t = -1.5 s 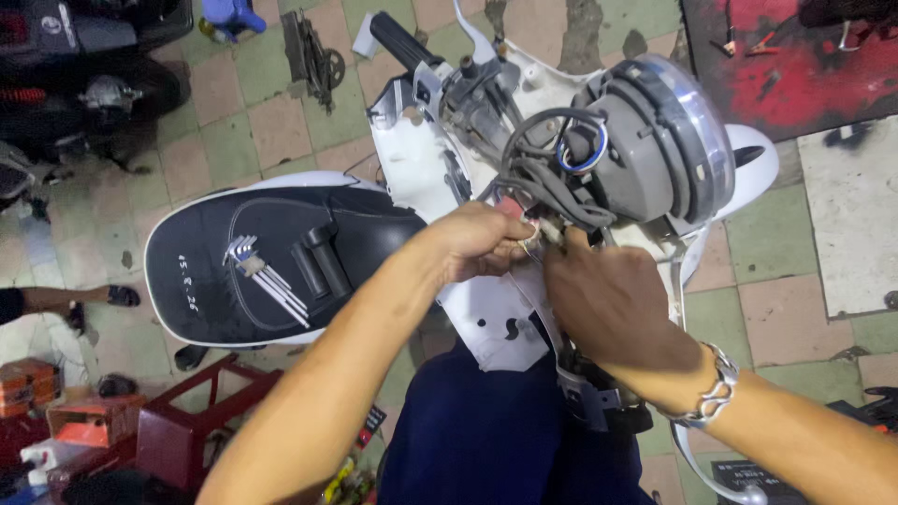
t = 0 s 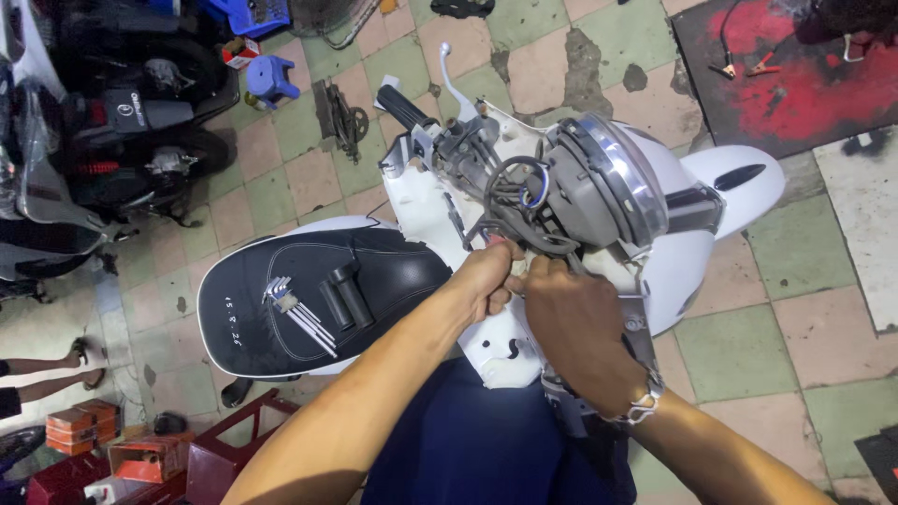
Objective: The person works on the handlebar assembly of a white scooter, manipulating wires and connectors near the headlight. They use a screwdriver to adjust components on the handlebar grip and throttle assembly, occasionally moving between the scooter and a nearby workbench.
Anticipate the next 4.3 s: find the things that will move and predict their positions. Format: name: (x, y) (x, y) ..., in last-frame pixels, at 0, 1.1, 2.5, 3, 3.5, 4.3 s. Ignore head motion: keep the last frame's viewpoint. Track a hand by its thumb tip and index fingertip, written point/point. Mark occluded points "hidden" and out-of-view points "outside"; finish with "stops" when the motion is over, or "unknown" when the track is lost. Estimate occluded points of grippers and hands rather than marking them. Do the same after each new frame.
small L-shaped hex key: hidden hidden hidden (441, 337) (388, 272) (366, 272)
left hand: (515, 252)/(518, 266) (516, 288)/(524, 293) (483, 249)/(489, 242) (424, 360)/(435, 361) (381, 327)/(388, 316) (381, 296)/(373, 296)
right hand: (546, 284)/(548, 283) (517, 297)/(534, 289) (525, 309)/(543, 305) (449, 295)/(448, 281) (384, 295)/(390, 296) (383, 423)/(387, 393)

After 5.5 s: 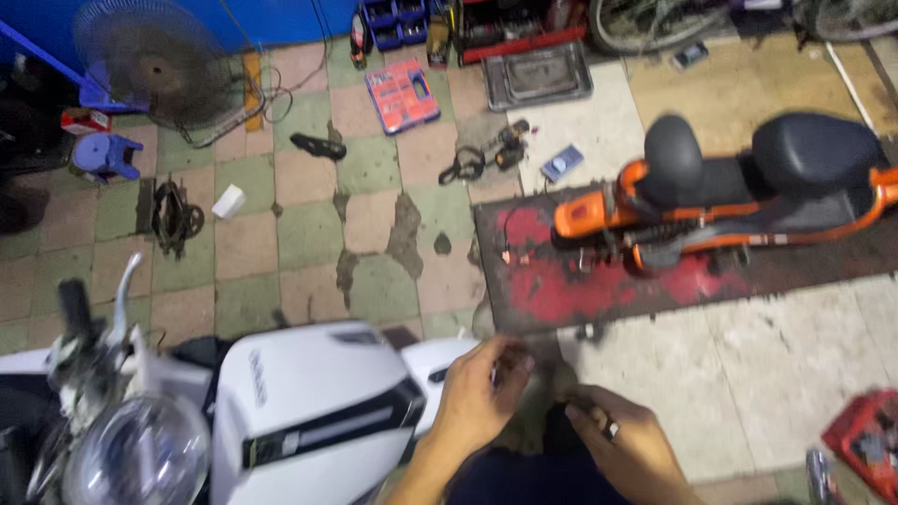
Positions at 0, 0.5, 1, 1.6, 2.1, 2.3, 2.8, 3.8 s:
left hand: (524, 368)/(519, 353) (474, 164)/(468, 167) outside outside outside outside outside outside
right hand: (569, 411)/(570, 389) (534, 135)/(529, 132) outside outside outside outside outside outside

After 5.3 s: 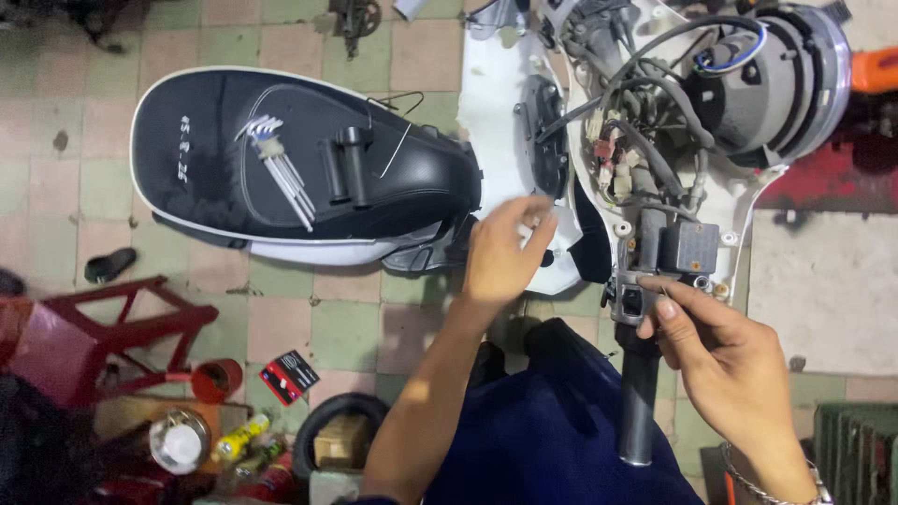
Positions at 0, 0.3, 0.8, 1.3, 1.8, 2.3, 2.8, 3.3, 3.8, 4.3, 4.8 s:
thin metal screwdriver pick: hidden hidden hidden (748, 169) (757, 170) (710, 202) hidden hidden hidden hidden hidden
left hand: (550, 222)/(546, 207) (583, 163)/(585, 160) (616, 189)/(600, 168) (601, 186)/(594, 173) (621, 163)/(605, 163) (613, 168)/(591, 176) (594, 187)/(607, 170) (597, 171)/(606, 147) (598, 176)/(605, 146) (586, 178)/(606, 145) (594, 180)/(598, 163)
right hand: (659, 308)/(643, 283) (652, 298)/(641, 276) (645, 228)/(647, 200) (676, 147)/(670, 120) (695, 141)/(688, 117) (664, 176)/(666, 153) (657, 204)/(637, 173) (646, 197)/(645, 180) (637, 190)/(643, 183) (614, 196)/(632, 182) (618, 198)/(638, 185)

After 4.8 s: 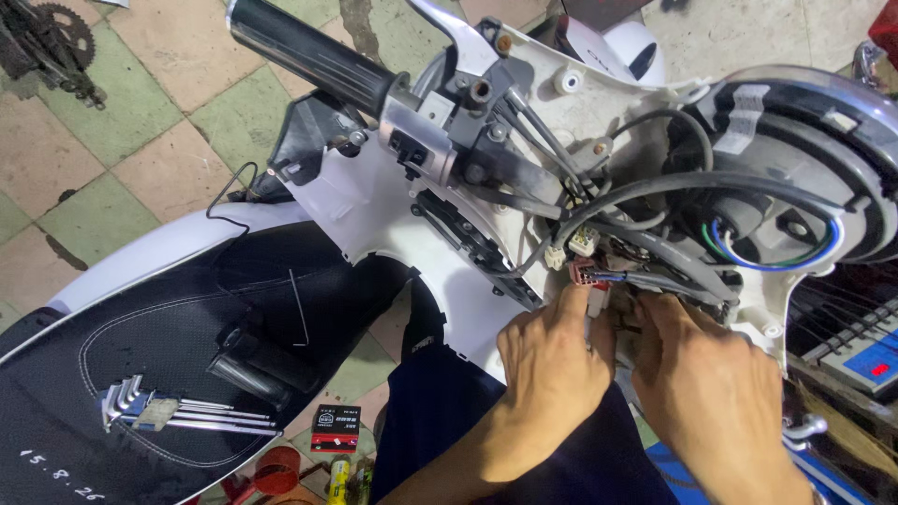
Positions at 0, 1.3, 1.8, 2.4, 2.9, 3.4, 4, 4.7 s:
thin metal screwdriver pick: hidden hidden hidden (642, 338) (654, 350) (668, 364) (736, 360) (759, 361)
left hand: (597, 326)/(584, 289) (603, 317)/(594, 288) (596, 322)/(588, 293) (595, 325)/(586, 281) (597, 322)/(587, 274) (607, 320)/(594, 297) (572, 266)/(579, 278) (563, 270)/(575, 307)
right hand: (642, 347)/(648, 305) (622, 329)/(637, 303) (644, 331)/(651, 315) (660, 336)/(642, 300) (623, 332)/(627, 291) (634, 357)/(652, 347) (652, 376)/(677, 364) (690, 402)/(704, 390)

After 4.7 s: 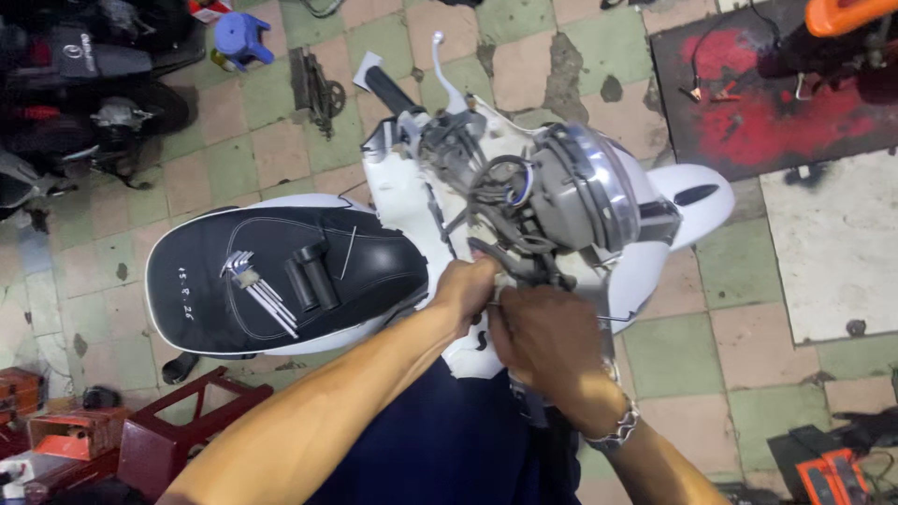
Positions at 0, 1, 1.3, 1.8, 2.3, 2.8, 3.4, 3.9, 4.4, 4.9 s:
thin metal screwdriver pick: (554, 311) (559, 297) (574, 311) (542, 338) (536, 338) (539, 324) (553, 324) hidden hidden hidden
left hand: (489, 251)/(495, 288) (484, 284)/(485, 300) (466, 285)/(473, 274) (469, 300)/(474, 296) (497, 274)/(501, 293) (506, 277)/(516, 284) (488, 280)/(509, 267) (484, 286)/(514, 282) (474, 285)/(493, 278) (504, 299)/(508, 289)
right hand: (492, 312)/(512, 318) (488, 327)/(493, 312) (535, 319)/(528, 293) (490, 322)/(499, 309) (486, 307)/(499, 306) (473, 305)/(501, 289) (503, 282)/(536, 297) (514, 289)/(532, 302) (553, 302)/(551, 297) (624, 309)/(639, 292)

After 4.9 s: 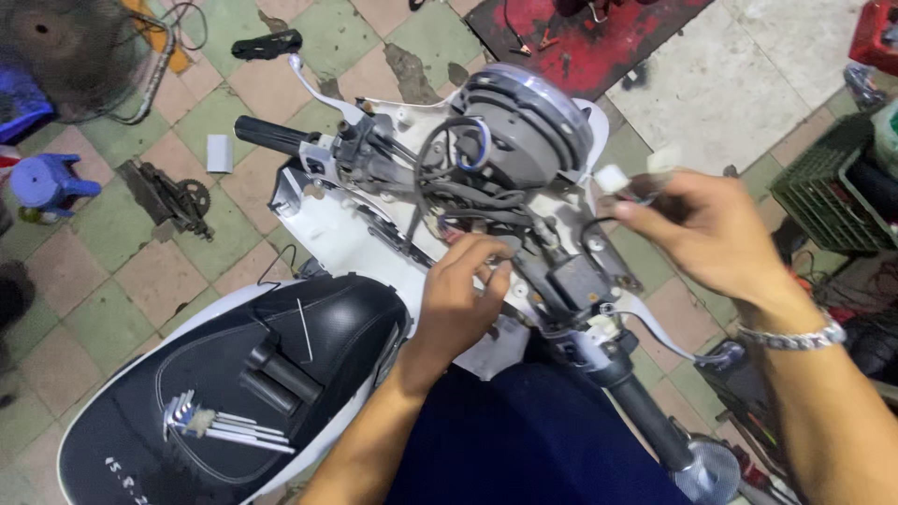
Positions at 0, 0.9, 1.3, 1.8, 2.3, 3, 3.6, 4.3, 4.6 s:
thin metal screwdriver pick: hidden hidden hidden hidden (667, 353) (659, 393) hidden hidden hidden
black throttle grip with cable and white connectors: (643, 410) (643, 405) (603, 402) (637, 399) (626, 401) (626, 402) (660, 492) outside (647, 435)
left hand: (509, 263)/(507, 250) (689, 392)/(664, 387) (656, 408)/(630, 406) (677, 398)/(639, 393) (608, 360)/(596, 370) (622, 359)/(622, 350) (701, 475)/(674, 458) outside outside
right hand: (621, 209)/(622, 189) (666, 275)/(650, 270) (656, 274)/(646, 269) (667, 297)/(661, 293) (649, 285)/(656, 301) (664, 302)/(673, 332) (654, 342)/(654, 361) (652, 484)/(636, 485) (646, 490)/(638, 499)

